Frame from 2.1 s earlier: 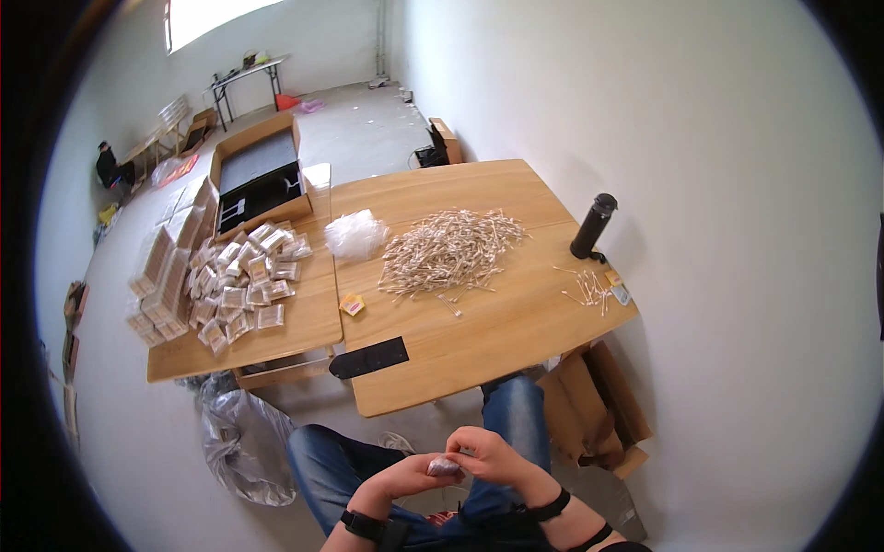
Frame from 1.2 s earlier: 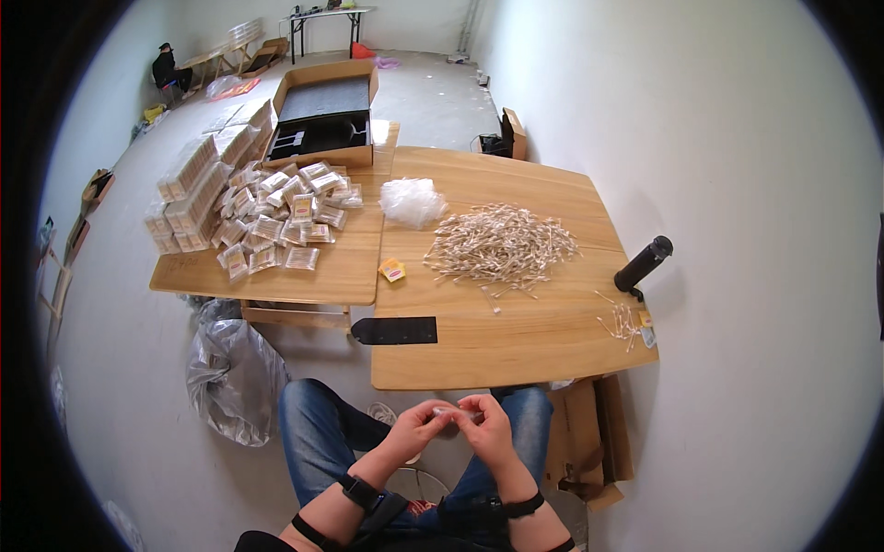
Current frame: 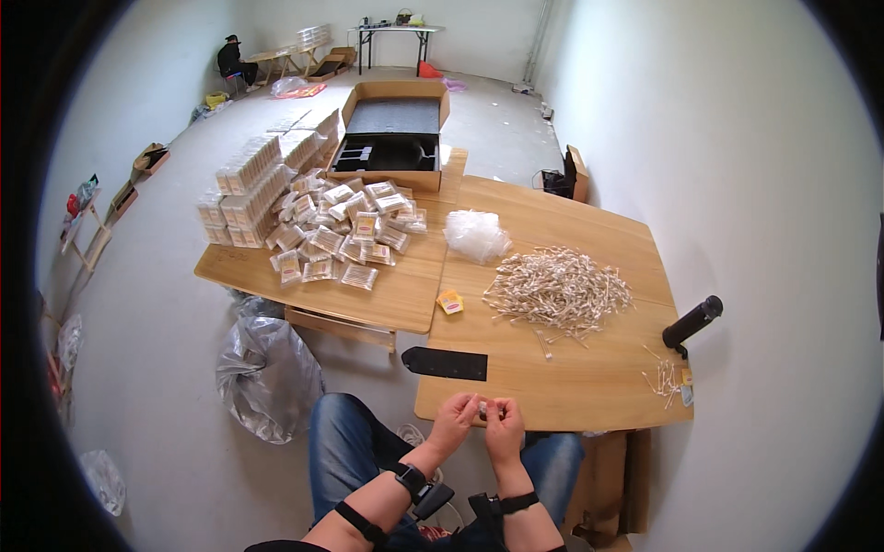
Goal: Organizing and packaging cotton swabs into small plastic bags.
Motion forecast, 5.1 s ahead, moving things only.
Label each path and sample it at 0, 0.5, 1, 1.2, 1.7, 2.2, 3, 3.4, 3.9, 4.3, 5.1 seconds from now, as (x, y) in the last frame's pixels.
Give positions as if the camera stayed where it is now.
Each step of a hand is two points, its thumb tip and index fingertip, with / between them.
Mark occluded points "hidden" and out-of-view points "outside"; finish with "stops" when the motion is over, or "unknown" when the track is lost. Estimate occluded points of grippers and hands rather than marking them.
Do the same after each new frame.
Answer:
filled packet of cotton swabs: (482, 411) (482, 415) (479, 466) (482, 468) (486, 478) (495, 487) (480, 492) (331, 211) hidden hidden hidden
left hand: (479, 399)/(485, 401) (476, 401)/(484, 406) (471, 452)/(468, 456) (476, 457)/(469, 459) (484, 469)/(475, 468) (484, 486)/(479, 479) (470, 487)/(466, 484) (346, 271)/(343, 263) (430, 420)/(423, 403) (432, 391)/(429, 377) (469, 277)/(460, 258)
right hand: (489, 401)/(491, 406) (495, 408)/(493, 412) (495, 465)/(498, 466) (496, 469)/(500, 468) (501, 480)/(507, 478) (501, 488)/(508, 483) (495, 491)/(507, 493) (499, 479)/(508, 482) (466, 473)/(464, 463) (446, 450)/(441, 435) (432, 447)/(427, 433)

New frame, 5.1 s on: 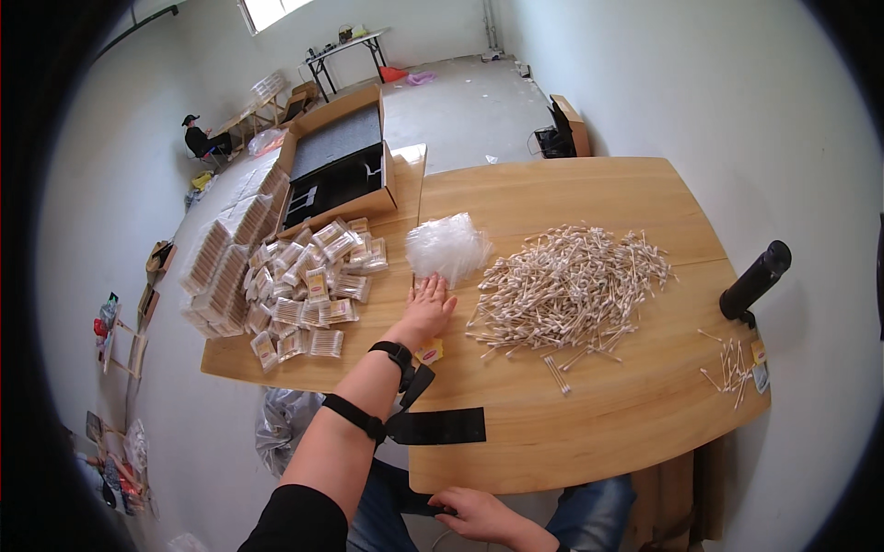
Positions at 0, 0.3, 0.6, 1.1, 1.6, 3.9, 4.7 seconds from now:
small empty clear plastic bag: (435, 273) (419, 282) (454, 473) (465, 527) outside (371, 447) (387, 413)
left hand: (453, 300)/(441, 278) (438, 332)/(424, 296) (463, 502)/(452, 467) (476, 547)/(475, 536) (480, 544)/(483, 542) (397, 460)/(381, 442) (422, 422)/(427, 384)
right hand: (438, 517)/(432, 501) (438, 501)/(433, 493) (464, 480)/(465, 460) (480, 548)/(469, 538) outside (531, 453)/(532, 432) (528, 430)/(538, 407)

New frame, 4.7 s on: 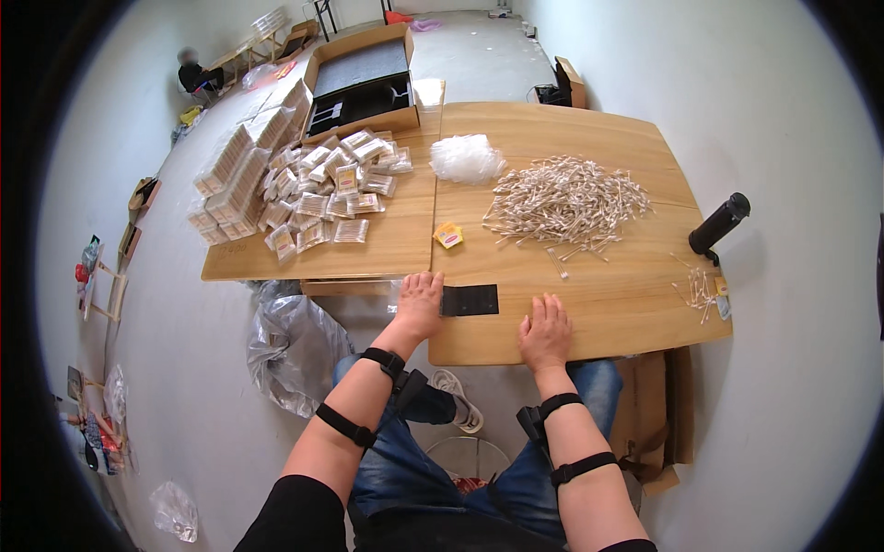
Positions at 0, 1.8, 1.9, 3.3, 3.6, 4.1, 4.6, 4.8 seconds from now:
small empty clear plastic bag: (405, 295) (428, 305) stops
left hand: (432, 310)/(439, 274) (515, 323)/(510, 294) (515, 324)/(510, 295) (511, 323)/(506, 305) (511, 322)/(506, 305) (510, 326)/(505, 304) (504, 322)/(503, 303) (504, 322)/(502, 302)
right hand: (527, 320)/(537, 299) (540, 299)/(544, 287) (548, 290)/(553, 275) (570, 277)/(573, 262) (581, 259)/(593, 241) (537, 273)/(548, 248) (533, 278)/(528, 264) (519, 282)/(514, 275)

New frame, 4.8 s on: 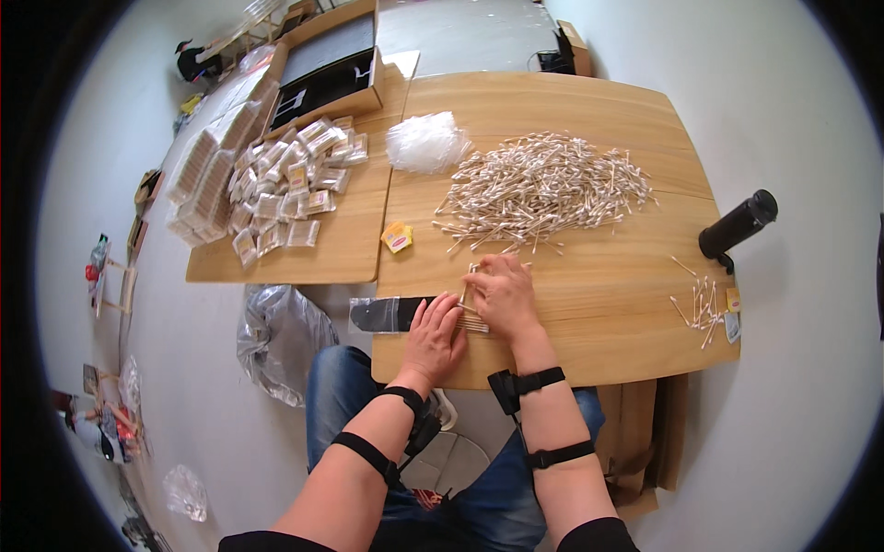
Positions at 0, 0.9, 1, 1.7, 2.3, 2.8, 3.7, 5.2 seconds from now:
left hand: (461, 331)/(460, 309) (460, 324)/(454, 307) (461, 325)/(455, 308) (472, 324)/(466, 297) (474, 322)/(464, 292) (477, 322)/(465, 288) (463, 324)/(457, 299) (459, 323)/(452, 298)
right hand: (478, 288)/(473, 280) (477, 292)/(480, 284) (478, 292)/(481, 285) (503, 304)/(498, 301) (496, 302)/(497, 298) (501, 302)/(493, 298) (511, 297)/(514, 292) (508, 296)/(514, 295)

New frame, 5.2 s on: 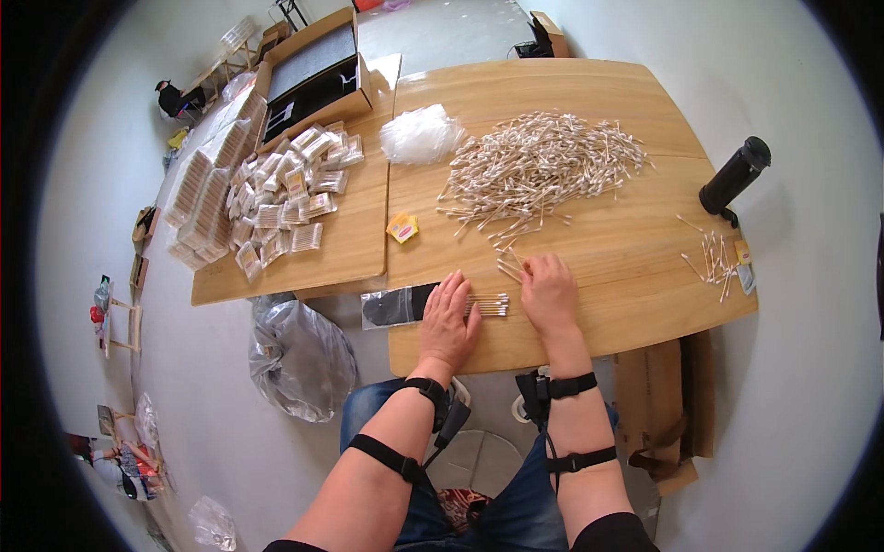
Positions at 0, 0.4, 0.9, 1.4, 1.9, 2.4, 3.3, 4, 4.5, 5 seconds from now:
left hand: (477, 308)/(467, 283) (479, 308)/(466, 277) (475, 299)/(478, 277) (476, 288)/(473, 287) (473, 289)/(470, 284) (477, 290)/(471, 282) (471, 281)/(467, 282) (448, 272)/(465, 258) (432, 269)/(454, 255) (428, 263)/(447, 250)
right hand: (523, 274)/(529, 271) (497, 286)/(495, 284) (523, 271)/(523, 265) (519, 281)/(507, 277) (514, 284)/(502, 282) (509, 284)/(501, 281) (507, 287)/(507, 285) (497, 282)/(498, 263) (524, 257)/(522, 239) (499, 274)/(499, 273)

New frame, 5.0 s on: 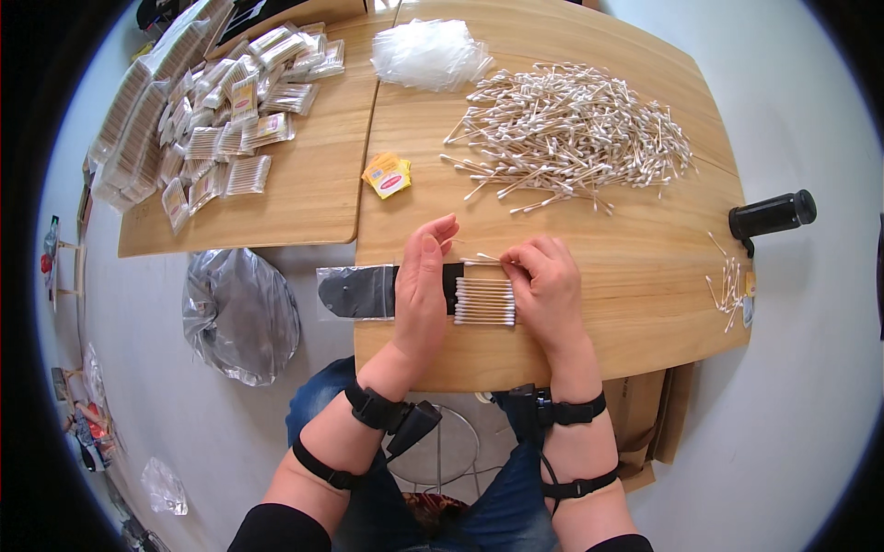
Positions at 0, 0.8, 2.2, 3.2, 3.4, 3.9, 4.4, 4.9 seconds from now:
left hand: (425, 240)/(450, 219) (446, 246)/(473, 222) unknown
right hand: (512, 261)/(513, 260) (524, 261)/(516, 244) (532, 306)/(526, 318) (531, 295)/(523, 300) (532, 290)/(523, 295) (533, 283)/(525, 290) (532, 281)/(524, 285) (522, 279)/(517, 279)

